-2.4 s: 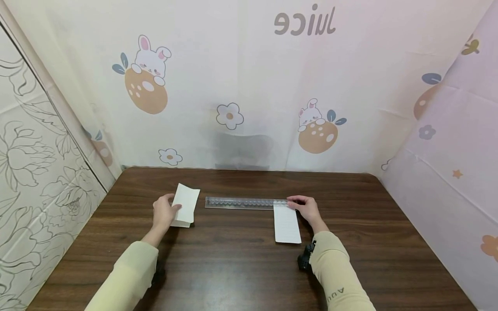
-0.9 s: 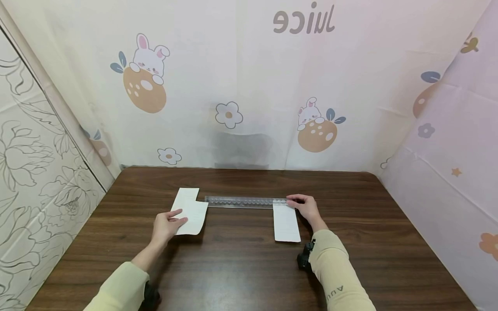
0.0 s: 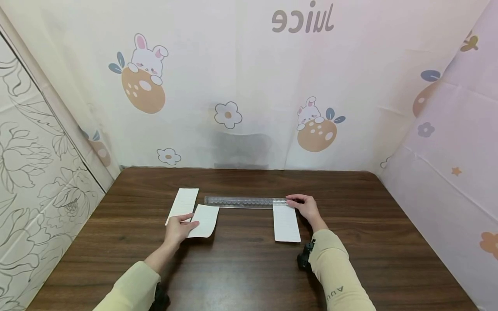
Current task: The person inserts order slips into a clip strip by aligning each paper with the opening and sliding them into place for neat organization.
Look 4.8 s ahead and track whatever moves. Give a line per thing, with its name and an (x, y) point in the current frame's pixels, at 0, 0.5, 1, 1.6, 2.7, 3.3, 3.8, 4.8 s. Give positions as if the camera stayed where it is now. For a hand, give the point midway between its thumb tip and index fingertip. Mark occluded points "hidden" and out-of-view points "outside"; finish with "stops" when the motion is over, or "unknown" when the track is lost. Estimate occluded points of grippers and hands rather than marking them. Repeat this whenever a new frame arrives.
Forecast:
white paper order slip: (204, 221) (209, 218) (212, 217) (215, 215) (219, 215) (222, 214) (224, 215) (230, 215)
left hand: (202, 221) (207, 218) (211, 217) (214, 215) (218, 215) (222, 215) (224, 215) (230, 215)

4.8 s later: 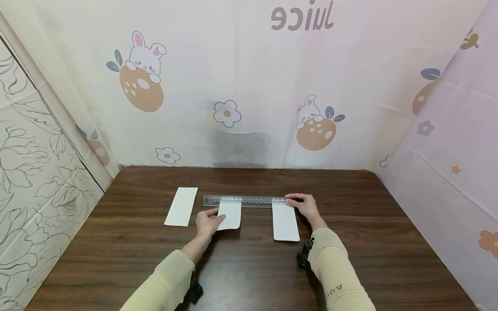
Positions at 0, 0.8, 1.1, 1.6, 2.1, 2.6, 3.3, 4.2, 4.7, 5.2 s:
white paper order slip: (230, 214) (234, 214) (236, 214) (238, 214) (242, 215) (244, 215) (246, 215) (251, 216) stops
left hand: (229, 214) (233, 214) (236, 214) (238, 214) (241, 214) (243, 215) (246, 215) (251, 215) stops

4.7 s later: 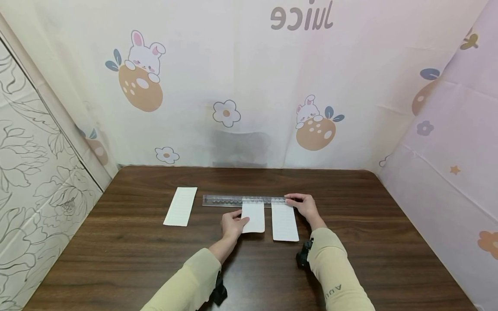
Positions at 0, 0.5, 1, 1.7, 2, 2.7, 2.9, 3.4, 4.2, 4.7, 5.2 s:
left hand: (253, 216) (254, 215) (256, 215) (258, 215) (259, 215) (261, 215) (261, 215) (261, 214) (256, 214) (245, 212) (229, 209)

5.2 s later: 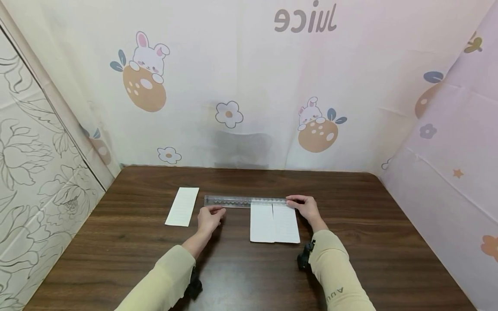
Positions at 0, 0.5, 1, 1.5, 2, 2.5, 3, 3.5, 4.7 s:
left hand: (231, 210) (210, 204) (191, 201) (186, 202) (186, 205) (187, 205) (187, 204) (187, 202) (186, 198)

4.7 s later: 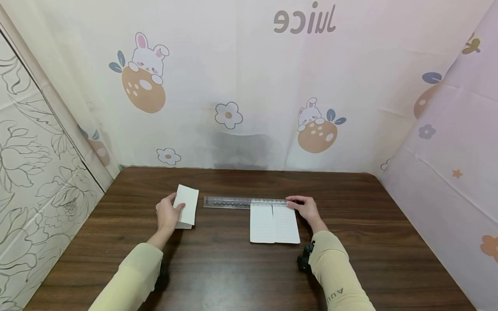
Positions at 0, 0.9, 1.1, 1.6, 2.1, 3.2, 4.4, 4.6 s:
white paper order slip: (186, 205) (192, 210) (195, 213) (199, 219) (202, 221) (211, 218) (217, 216) (218, 216)
left hand: (186, 199) (191, 206) (193, 209) (199, 216) (203, 218) (211, 215) (217, 214) (218, 214)

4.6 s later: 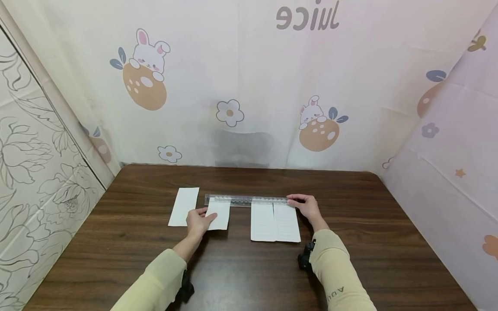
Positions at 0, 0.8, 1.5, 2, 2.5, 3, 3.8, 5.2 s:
white paper order slip: (219, 214) (221, 214) (224, 214) (226, 214) (226, 215) (227, 215) (230, 215) (236, 216)
left hand: (219, 212) (222, 212) (225, 213) (226, 213) (226, 213) (228, 213) (232, 213) (238, 213)

